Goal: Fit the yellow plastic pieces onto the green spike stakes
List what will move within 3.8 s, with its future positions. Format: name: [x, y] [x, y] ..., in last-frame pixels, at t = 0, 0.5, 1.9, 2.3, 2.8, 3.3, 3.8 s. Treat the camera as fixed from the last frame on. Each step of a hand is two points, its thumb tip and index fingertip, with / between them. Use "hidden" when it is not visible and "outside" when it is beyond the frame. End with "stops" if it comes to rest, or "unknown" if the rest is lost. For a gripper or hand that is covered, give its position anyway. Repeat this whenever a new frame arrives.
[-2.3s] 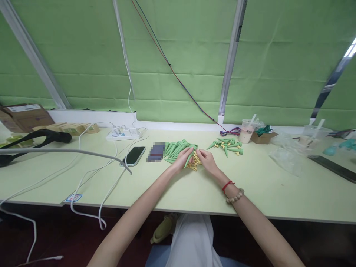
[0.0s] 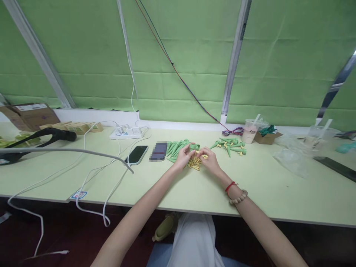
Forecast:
left hand: [196, 151]/[196, 144] [197, 150]/[196, 144] [197, 148]/[194, 143] [193, 143]/[188, 141] [198, 147]/[196, 147] [197, 150]/[197, 148] [195, 153]/[195, 147]

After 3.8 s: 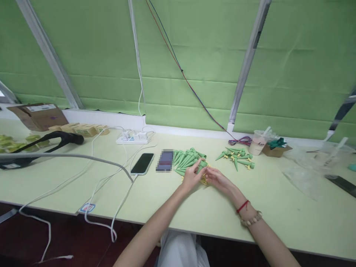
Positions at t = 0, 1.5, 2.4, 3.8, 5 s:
left hand: [206, 168]/[205, 160] [205, 165]/[206, 163] [201, 161]/[203, 158] [203, 161]/[206, 163] [204, 165]/[204, 162]

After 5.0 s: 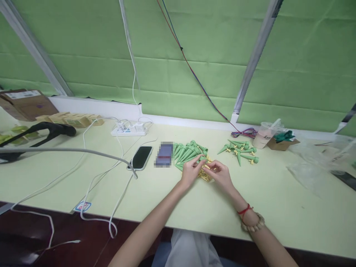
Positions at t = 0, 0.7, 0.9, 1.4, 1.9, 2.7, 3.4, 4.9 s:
green plastic spike stake: [200, 162] [190, 158] [196, 156] stops
small yellow plastic valve: [206, 167] [195, 160] [201, 159] [203, 158] [205, 160] [202, 160] [201, 159] [204, 161]
left hand: [205, 161]/[205, 157] [189, 155]/[191, 153] [196, 151]/[199, 150] [201, 155]/[201, 151] [203, 159]/[204, 154] [202, 153]/[204, 152] stops
right hand: [204, 168]/[207, 168] [195, 164]/[197, 163] [201, 161]/[204, 163] [200, 158]/[199, 160] [200, 163]/[202, 163] [199, 161]/[204, 166] [202, 158]/[198, 162] [200, 163]/[203, 168]

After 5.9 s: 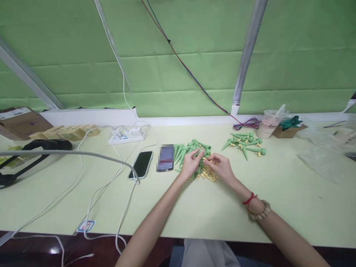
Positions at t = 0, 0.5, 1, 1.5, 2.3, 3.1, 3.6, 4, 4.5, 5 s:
green plastic spike stake: [199, 162] [201, 160] [199, 161] [198, 160] [200, 162] [199, 161] [201, 162] [200, 161] [199, 160] [183, 148]
left hand: [205, 151]/[204, 149] [208, 154]/[207, 151] [205, 151]/[206, 148] [202, 151]/[201, 147] [205, 151]/[207, 149] [203, 150]/[203, 146] [205, 151]/[205, 151] [204, 150]/[204, 149] [204, 152]/[204, 150] [189, 145]/[186, 142]

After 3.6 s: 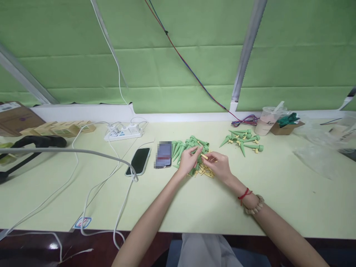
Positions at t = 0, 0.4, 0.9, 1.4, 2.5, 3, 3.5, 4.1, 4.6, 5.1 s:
green plastic spike stake: [199, 159] [198, 158] [197, 156] [181, 145] [188, 153] hidden hidden hidden hidden hidden
green plastic spike stake: hidden hidden hidden hidden [245, 142] [199, 158] [205, 162] [209, 166] stops
small yellow plastic valve: hidden hidden hidden hidden hidden [205, 159] [211, 158] stops
left hand: [203, 148]/[203, 147] [202, 147]/[202, 146] [202, 149]/[202, 146] [187, 142]/[184, 139] [194, 153]/[195, 149] [196, 152]/[197, 147] [208, 160]/[209, 156] [213, 162]/[208, 151] [212, 160]/[210, 152] [211, 159]/[211, 153]
right hand: [203, 158]/[203, 159] [203, 154]/[203, 154] [203, 155]/[203, 157] [207, 153]/[207, 154] [246, 142]/[244, 138] [204, 160]/[203, 155] [210, 158]/[219, 169] [216, 156]/[221, 167] [214, 157]/[214, 173] [213, 158]/[218, 171]

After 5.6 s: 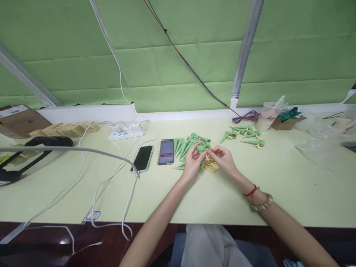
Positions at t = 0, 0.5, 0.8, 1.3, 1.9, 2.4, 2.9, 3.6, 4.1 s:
left hand: [208, 152]/[203, 142] [206, 150]/[202, 142] [206, 151]/[202, 142] [206, 150]/[202, 142] [206, 150]/[202, 142] [206, 149]/[202, 141] [204, 148]/[201, 141] [203, 148]/[199, 141] [200, 145]/[197, 145]

